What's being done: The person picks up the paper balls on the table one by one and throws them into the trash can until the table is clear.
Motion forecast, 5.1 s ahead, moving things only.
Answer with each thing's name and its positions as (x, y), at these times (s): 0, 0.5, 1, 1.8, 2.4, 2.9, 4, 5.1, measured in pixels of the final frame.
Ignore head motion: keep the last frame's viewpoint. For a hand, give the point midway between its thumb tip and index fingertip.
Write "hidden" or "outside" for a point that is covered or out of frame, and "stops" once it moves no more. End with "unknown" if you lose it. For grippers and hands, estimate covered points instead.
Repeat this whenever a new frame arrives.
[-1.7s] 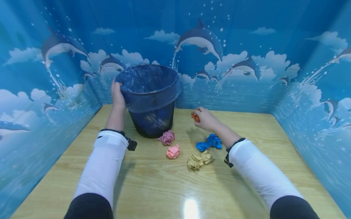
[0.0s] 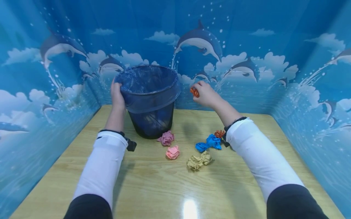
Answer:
orange paper ball: (195, 92) (190, 83) (182, 75) (170, 70) (161, 73) (158, 76) hidden (156, 120)
right hand: (191, 93) (187, 84) (179, 75) (166, 70) (156, 72) (152, 75) (154, 74) (173, 72)

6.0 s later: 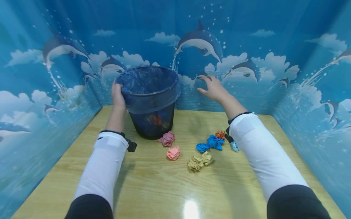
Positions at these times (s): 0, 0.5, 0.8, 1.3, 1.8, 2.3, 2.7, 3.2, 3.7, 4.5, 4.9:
right hand: (198, 83) (207, 96) (211, 103) (214, 113) (216, 121) (216, 125) (216, 128) (214, 131) (213, 132) stops

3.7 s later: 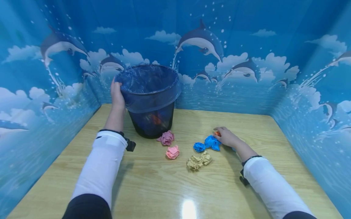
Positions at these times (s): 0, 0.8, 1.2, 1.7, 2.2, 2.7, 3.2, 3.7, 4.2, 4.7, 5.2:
orange paper ball: (217, 133) (217, 134) (217, 134) (218, 133) (219, 130) (220, 128) (219, 125) (219, 120) (218, 115) (214, 109) (211, 102)
right hand: (213, 132) (212, 134) (212, 135) (213, 134) (215, 132) (215, 130) (215, 127) (215, 122) (214, 117) (211, 111) (207, 104)

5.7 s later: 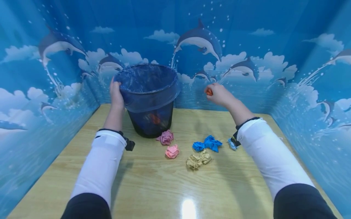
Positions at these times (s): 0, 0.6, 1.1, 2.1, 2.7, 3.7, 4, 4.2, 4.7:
orange paper ball: (209, 92) (205, 82) (200, 75) (177, 65) (162, 72) hidden hidden hidden hidden
right hand: (205, 95) (201, 85) (196, 77) (172, 67) (156, 73) (155, 78) (160, 75) (163, 74) (173, 74)

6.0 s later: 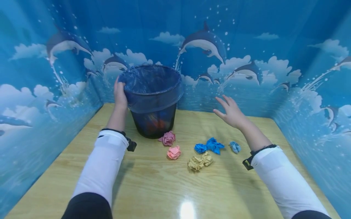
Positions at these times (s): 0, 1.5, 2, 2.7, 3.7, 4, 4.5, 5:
right hand: (214, 103) (236, 127) (235, 133) (230, 140) (230, 148) (230, 149) (231, 149) (231, 144)

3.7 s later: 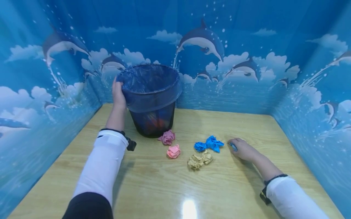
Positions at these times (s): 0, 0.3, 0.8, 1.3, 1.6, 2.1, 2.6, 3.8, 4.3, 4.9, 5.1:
light blue paper ball: (234, 147) (234, 147) (234, 145) (233, 140) (233, 135) (230, 126) (226, 116) (204, 94) (196, 85) (184, 75) (178, 73)
right hand: (229, 147) (229, 147) (230, 148) (230, 142) (230, 137) (226, 127) (221, 117) (198, 94) (190, 85) (178, 75) (172, 72)

